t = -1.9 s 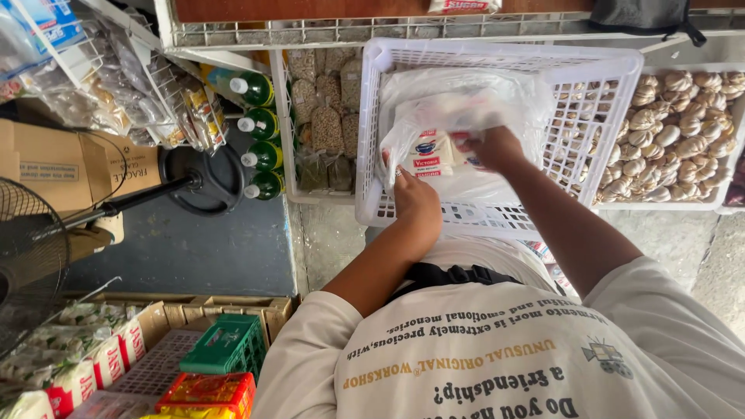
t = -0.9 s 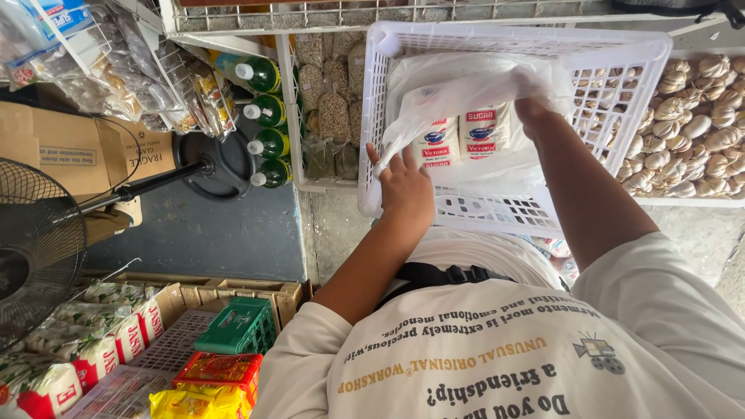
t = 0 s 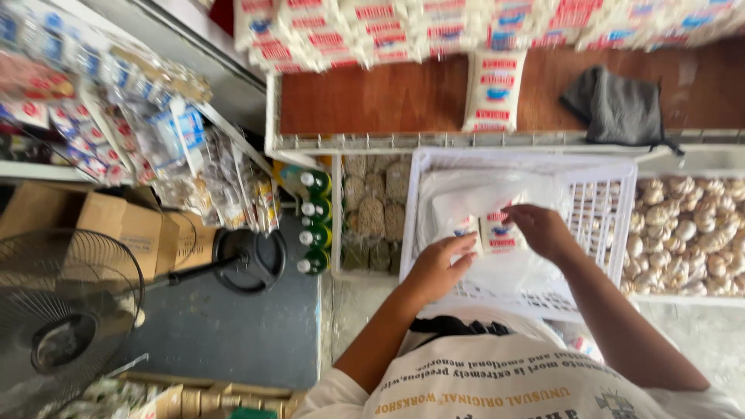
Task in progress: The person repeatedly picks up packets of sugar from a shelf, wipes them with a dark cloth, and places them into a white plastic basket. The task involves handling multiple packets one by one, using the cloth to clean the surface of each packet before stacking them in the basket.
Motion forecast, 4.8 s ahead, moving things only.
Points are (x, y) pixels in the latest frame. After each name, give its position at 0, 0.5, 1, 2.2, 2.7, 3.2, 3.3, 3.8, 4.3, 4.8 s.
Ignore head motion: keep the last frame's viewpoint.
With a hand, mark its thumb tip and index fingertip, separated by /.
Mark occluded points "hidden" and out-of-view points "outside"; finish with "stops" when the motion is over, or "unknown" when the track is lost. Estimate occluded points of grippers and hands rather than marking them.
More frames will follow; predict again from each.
Victoria sugar packet: hidden outside outside outside (225, 58) (324, 175) (342, 192) (441, 223) (488, 216) (487, 216)
dark grey cloth: (617, 108) (617, 108) (617, 108) (617, 108) (617, 108) (617, 108) (617, 108) (617, 108) (617, 108) (618, 77)
left hand: (473, 258)/(474, 234) (368, 192)/(376, 179) (236, 82)/(227, 66) (216, 18)/(221, 15) unknown
right hand: (514, 212)/(505, 208) (448, 181)/(444, 170) (305, 85)/(290, 59) (237, 37)/outside (255, 90)/(242, 72) (358, 207)/(331, 186) (373, 221)/(343, 198) (473, 214)/(473, 195) (515, 211)/(510, 194) (591, 112)/(625, 69)

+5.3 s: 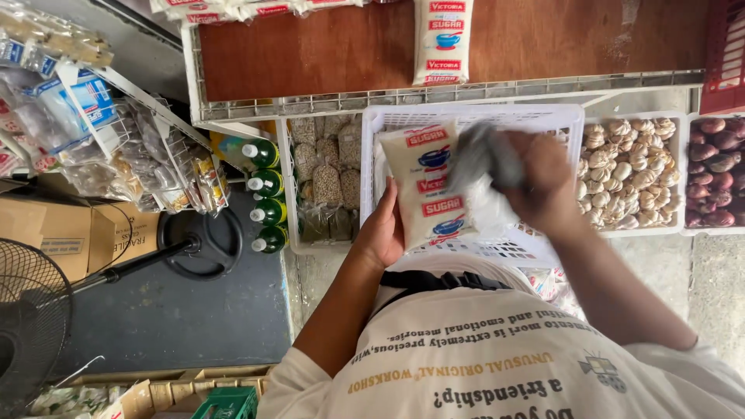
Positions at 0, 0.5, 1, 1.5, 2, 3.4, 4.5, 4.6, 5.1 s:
Victoria sugar packet: (431, 186) (436, 216) (433, 208) (425, 187) (405, 153) (426, 199) (516, 165) (474, 176) (440, 188)
dark grey cloth: (483, 159) (414, 187) (517, 156) (457, 208) (416, 212) (584, 52) stops
white plastic bag: (483, 204) (483, 204) (483, 204) (483, 204) (483, 204) (483, 204) (452, 171) stops
left hand: (388, 181)/(424, 175) (398, 196)/(435, 193) (391, 209)/(418, 182) (416, 207)/(373, 157) (371, 167)/(385, 126) (386, 181)/(441, 175) (429, 196)/(445, 168) (413, 198)/(431, 166) (397, 207)/(391, 197)
right hand: (496, 174)/(499, 142) (416, 222)/(410, 167) (545, 149)/(509, 130) (443, 203)/(430, 187) (412, 245)/(427, 194) (506, 141)/(497, 135) (502, 183)/(516, 159) (471, 193)/(487, 162) (448, 193)/(447, 174)

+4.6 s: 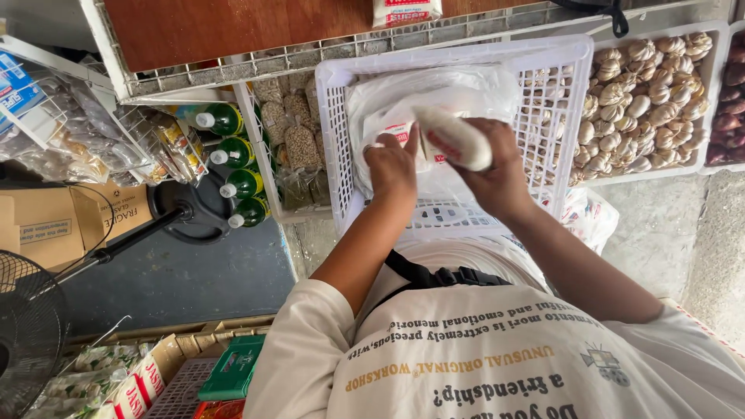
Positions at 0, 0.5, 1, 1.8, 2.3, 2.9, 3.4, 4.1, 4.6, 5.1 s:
Victoria sugar packet: (454, 139) (423, 148) (415, 150) (407, 146) (410, 140) (410, 140) hidden hidden hidden hidden
Victoria sugar packet: hidden hidden hidden hidden hidden outside outside outside outside (159, 81)
white plastic bag: (433, 128) (434, 125) (439, 128) (444, 131) (444, 123) (463, 116) stops
left hand: (392, 162)/(411, 123) (371, 178)/(364, 166) (371, 196)/(367, 191) (364, 196)/(366, 195) (382, 207)/(383, 201) (278, 129)/(283, 119) outside outside outside (201, 112)/(201, 99)
right hand: (450, 160)/(467, 123) (430, 155)/(428, 133) (412, 136)/(409, 134) (404, 184)/(390, 136) (407, 166)/(394, 133) (332, 85)/(318, 67) outside outside outside (218, 48)/(219, 62)

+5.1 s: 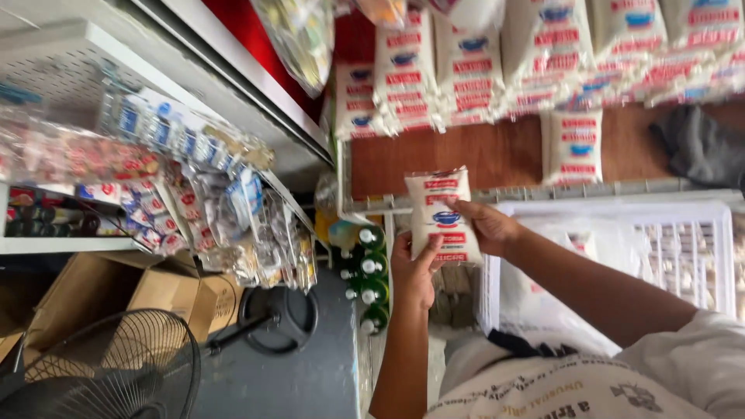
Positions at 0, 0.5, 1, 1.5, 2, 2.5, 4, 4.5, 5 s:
Victoria sugar packet: (443, 216) (565, 272) (665, 286) (709, 294) (675, 281) (638, 250) (668, 270) (662, 278) (664, 315)
dark grey cloth: (704, 145) (704, 145) (704, 145) (704, 145) (681, 152) (630, 277) (683, 315) (656, 324) (707, 237)
left hand: (436, 238)/(424, 230) (488, 271)/(499, 274) (605, 303)/(599, 274) (639, 329)/(629, 295) (617, 311)/(605, 282) (568, 263)/(586, 251) (671, 294)/(628, 233) (550, 263)/(607, 261) (567, 271)/(602, 269)
right hand: (452, 199)/(434, 207) (572, 266)/(545, 255) (641, 302)/(619, 279) (690, 192)/(695, 165) (709, 159)/(713, 143) (630, 327)/(631, 276) (671, 299)/(631, 266) (612, 371)/(621, 311) (710, 250)/(686, 225)

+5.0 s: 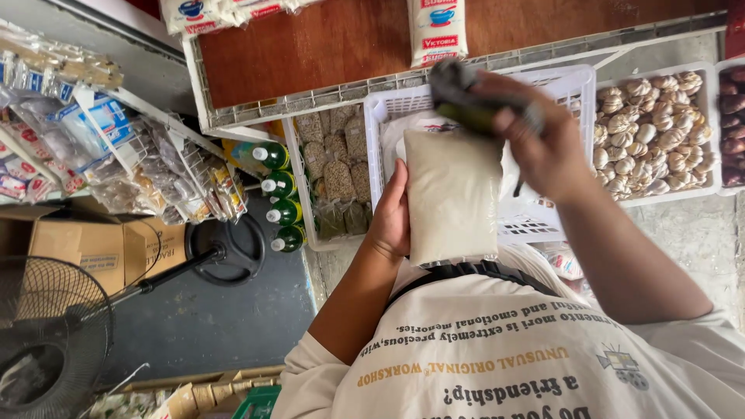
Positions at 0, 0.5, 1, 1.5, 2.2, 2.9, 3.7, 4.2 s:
Victoria sugar packet: (453, 196) (423, 194) (450, 172) (516, 175) (448, 147) (470, 153) (474, 153) (483, 144)
dark grey cloth: (480, 102) (516, 56) (541, 25) stops
white plastic bag: (454, 157) (454, 157) (454, 157) (454, 157) (457, 142) (456, 146) (459, 150) (472, 144)
left hand: (398, 163)/(440, 156) (371, 179)/(404, 164) (432, 154)/(439, 127) (492, 161)/(488, 140) (456, 209)/(426, 203) (446, 209)/(422, 210) (444, 213)/(430, 205) (376, 170)/(361, 139)

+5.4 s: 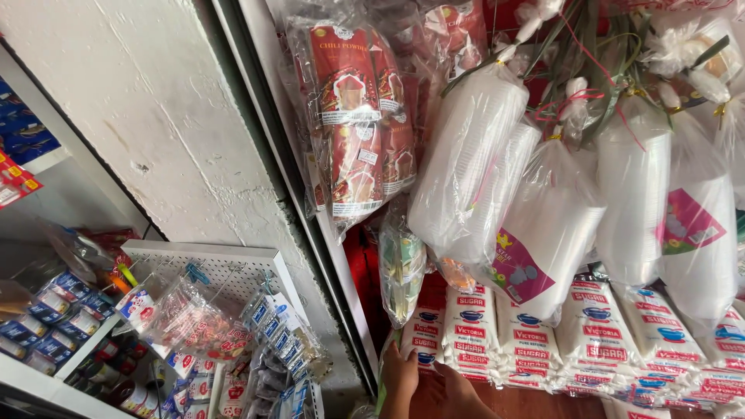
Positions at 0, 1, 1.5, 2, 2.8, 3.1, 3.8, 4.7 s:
Victoria sugar packet: (423, 335) outside outside outside outside outside outside outside
left hand: (414, 346)/(390, 337) outside outside outside outside outside outside outside
right hand: (438, 363)/(428, 366) outside outside outside outside outside outside outside

